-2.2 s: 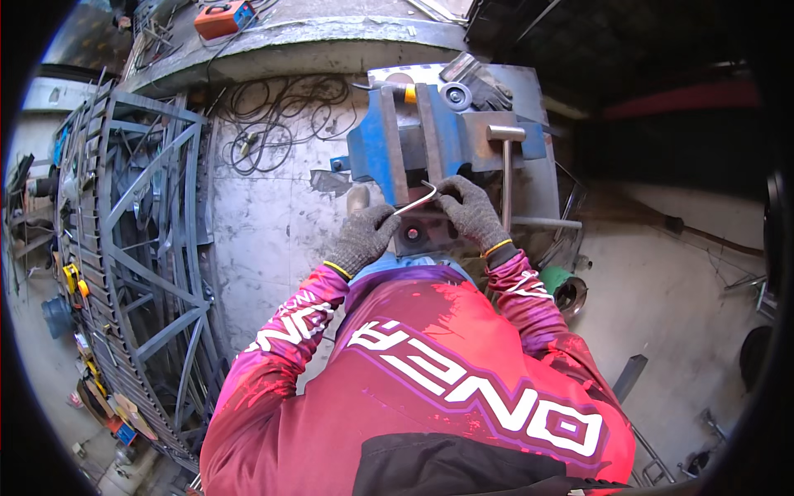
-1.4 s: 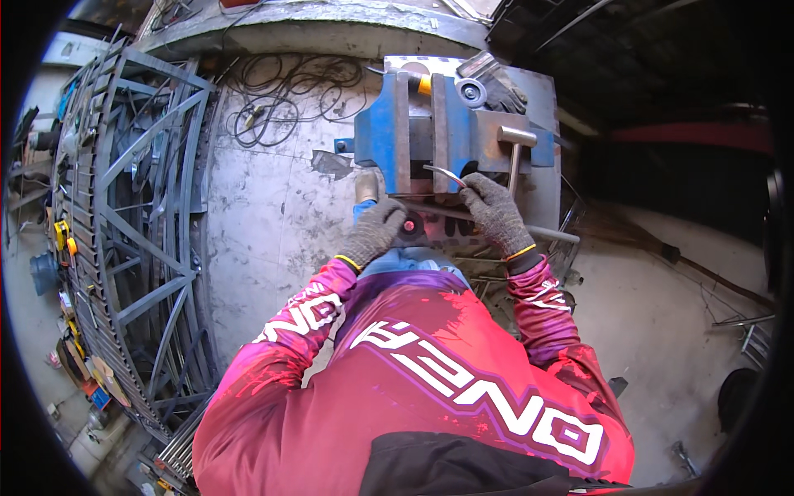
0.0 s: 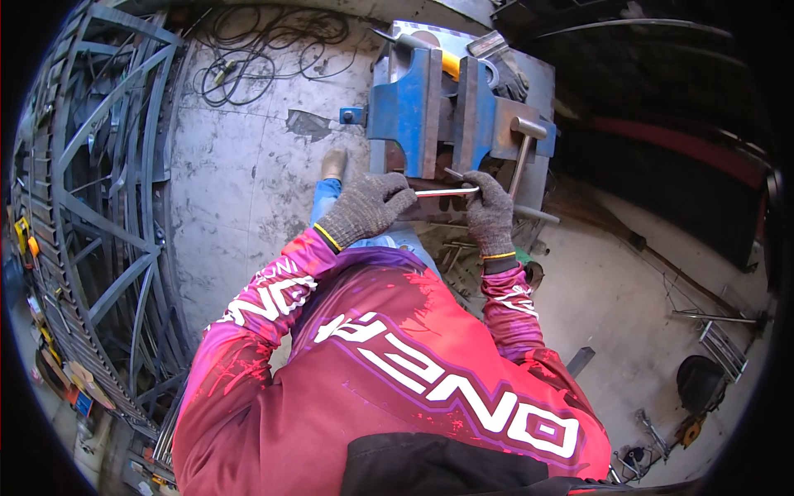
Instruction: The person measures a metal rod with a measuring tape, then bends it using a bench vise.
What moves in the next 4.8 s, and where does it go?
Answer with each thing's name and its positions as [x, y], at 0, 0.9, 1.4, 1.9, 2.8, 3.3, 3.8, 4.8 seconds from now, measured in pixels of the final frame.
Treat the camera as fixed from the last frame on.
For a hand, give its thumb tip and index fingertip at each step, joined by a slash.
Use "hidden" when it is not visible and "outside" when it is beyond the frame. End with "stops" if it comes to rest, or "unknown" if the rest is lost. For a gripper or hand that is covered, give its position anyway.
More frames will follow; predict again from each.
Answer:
bent metal rod: [440, 192] [432, 187] [440, 192] [433, 197] [434, 201] [430, 202] stops
bench vise handle: [349, 118] [335, 125] [354, 165] [352, 62] [360, 64] [348, 103] [358, 147] [354, 127]
left hand: [413, 197]/[405, 197] [330, 77]/[343, 97] [342, 135]/[365, 158] [305, 34]/[349, 43] [327, 33]/[364, 40] [324, 80]/[363, 100] [342, 135]/[362, 163] [336, 106]/[371, 120]

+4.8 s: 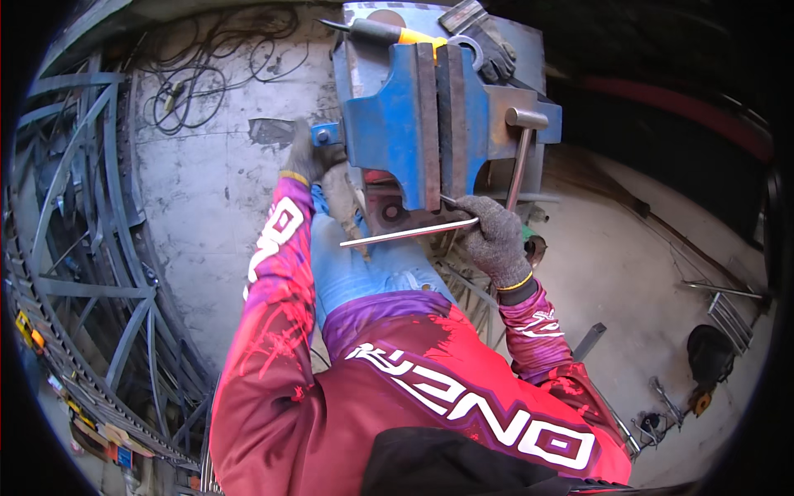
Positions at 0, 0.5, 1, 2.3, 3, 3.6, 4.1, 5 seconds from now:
bent metal rod: [419, 231] [420, 226] [418, 231] [415, 241] [416, 238] [414, 234] [407, 206] [409, 227]
bench vise handle: [323, 139] [327, 153] [322, 155] [339, 194] [333, 198] [330, 144] [327, 113] [334, 133]
left hand: [297, 116]/[341, 123] [335, 147]/[336, 150] [320, 151]/[329, 167] [358, 233]/[340, 183] [345, 237]/[335, 200] [342, 151]/[341, 153] [341, 153]/[334, 155] [336, 98]/[337, 102]
right hand: [474, 220]/[462, 198] [470, 222]/[462, 200] [468, 224]/[460, 202] [462, 231]/[452, 211] [467, 222]/[457, 201] [469, 215]/[455, 197] [466, 218]/[454, 200] [469, 230]/[455, 207]

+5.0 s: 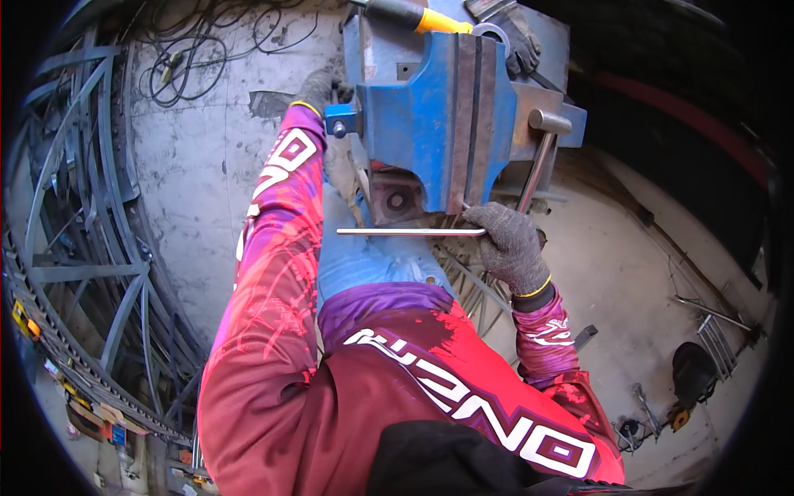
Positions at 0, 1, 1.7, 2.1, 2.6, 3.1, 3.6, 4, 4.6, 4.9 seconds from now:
bent metal rod: [419, 232] [421, 232] [416, 230] [405, 217] [417, 228] [407, 243] stops
bench vise handle: [337, 114] [328, 91] [323, 82] [313, 84] [309, 85] [319, 95] [317, 101] [298, 158] [311, 175] [321, 172]
left hand: [340, 77]/[342, 81] [346, 49]/[341, 59] [338, 46]/[334, 55] [335, 68]/[336, 62] [329, 77]/[329, 72] [331, 74]/[331, 80] [322, 55]/[322, 50] [347, 115]/[343, 125] [334, 171]/[342, 192] [333, 168]/[339, 190]
right hand: [481, 235]/[469, 211] [464, 214]/[466, 203] [470, 213]/[471, 198] [476, 187]/[474, 178] [473, 219]/[484, 206] [449, 238]/[470, 230] [455, 240]/[472, 233] [454, 241]/[473, 237] [453, 235]/[471, 231] [453, 228]/[469, 223]

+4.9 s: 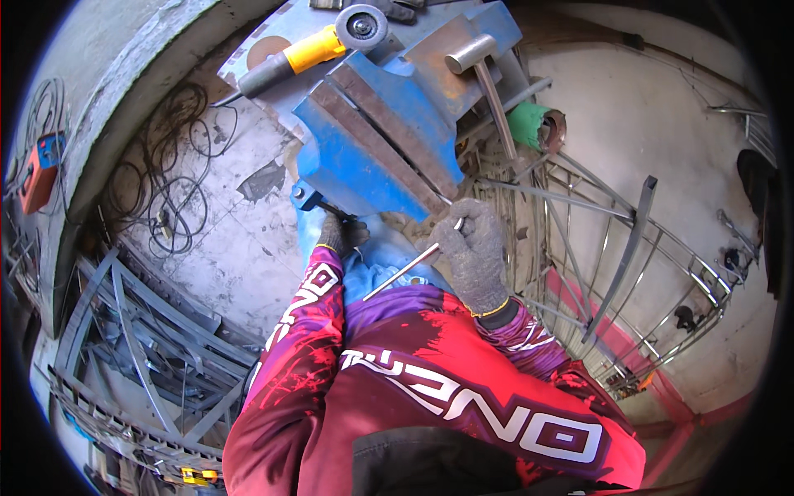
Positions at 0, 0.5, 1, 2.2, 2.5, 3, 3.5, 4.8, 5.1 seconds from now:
bent metal rod: [414, 262] [418, 253] [422, 255] [385, 225] [411, 194] [409, 188] [403, 183] [387, 181] [386, 177]
bench vise handle: [335, 212] [329, 205] [294, 182] hidden hidden hidden hidden hidden hidden
left hand: [341, 202]/[358, 214] [328, 192]/[347, 199] [281, 149]/[288, 150] [343, 213]/[346, 204] [422, 209]/[414, 209] [420, 204]/[408, 206] [411, 201]/[400, 205] [393, 203]/[387, 203] [391, 201]/[385, 198]
right hand: [441, 228]/[453, 213] [449, 231]/[449, 207] [455, 219]/[449, 205] [415, 197]/[412, 181] [420, 201]/[418, 177] [451, 229]/[449, 219] [450, 220]/[450, 211] stops

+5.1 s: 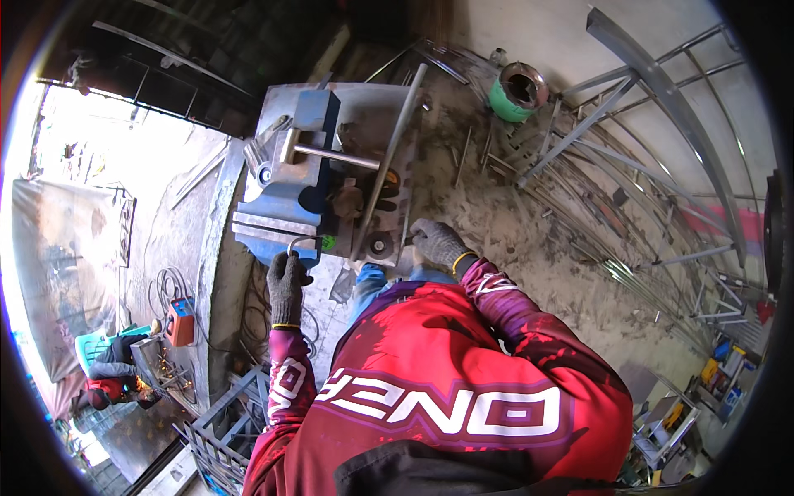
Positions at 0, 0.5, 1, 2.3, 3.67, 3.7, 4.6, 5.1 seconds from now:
bent metal rod: [292, 246] [291, 254] [293, 264] stops
T-shaped steel pipe tool: [329, 154] [329, 154] [329, 154] [329, 154] [311, 158] [331, 151] [305, 347] [325, 313]
bench vise handle: hidden hidden hidden [306, 270] [262, 268] stops
left hand: [294, 256]/[298, 257] [296, 260]/[302, 260] [292, 275]/[303, 273] [297, 252]/[303, 256] [249, 275]/[257, 274] [251, 274]/[257, 273] [317, 355]/[306, 352] [334, 329]/[329, 329]
right hand: [416, 238]/[415, 231] [421, 234]/[419, 226] [405, 238]/[402, 227] [320, 280]/[324, 275] [365, 170]/[365, 152] [370, 167]/[372, 152] [309, 337]/[304, 334] [349, 312]/[344, 304]

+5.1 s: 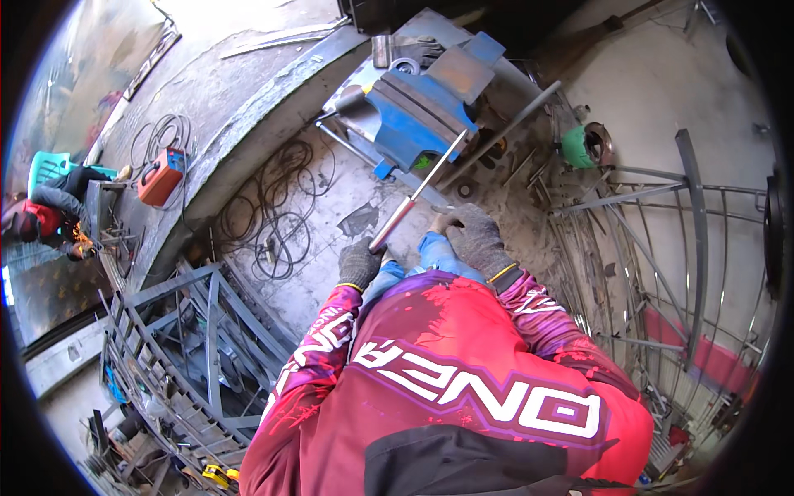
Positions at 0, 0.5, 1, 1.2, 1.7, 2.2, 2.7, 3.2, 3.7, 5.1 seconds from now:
bent metal rod: [439, 165] [439, 165] [439, 165] [465, 135] [468, 133] [468, 133] [469, 138] [468, 135] [467, 148] [469, 141]
T-shaped steel pipe tool: [390, 226] [423, 181] [427, 176] [422, 183] [429, 178] [444, 174] [430, 178] [421, 186] [429, 196] [421, 189]
left hand: [386, 247]/[373, 246] [410, 212]/[397, 209] [416, 206]/[407, 197] [416, 208]/[404, 207] [422, 205]/[409, 204] [439, 207]/[423, 210] [440, 210]/[428, 201] [391, 212]/[398, 225] [386, 218]/[387, 227] [386, 216]/[393, 226]
right hand: [452, 228]/[450, 220] [478, 181]/[479, 174] [468, 134]/[463, 128] [464, 140]/[457, 133] [446, 120]/[447, 103] [446, 110]/[449, 89] [453, 166]/[462, 160] [445, 164]/[455, 164] [478, 112]/[472, 101] [448, 194]/[447, 197]

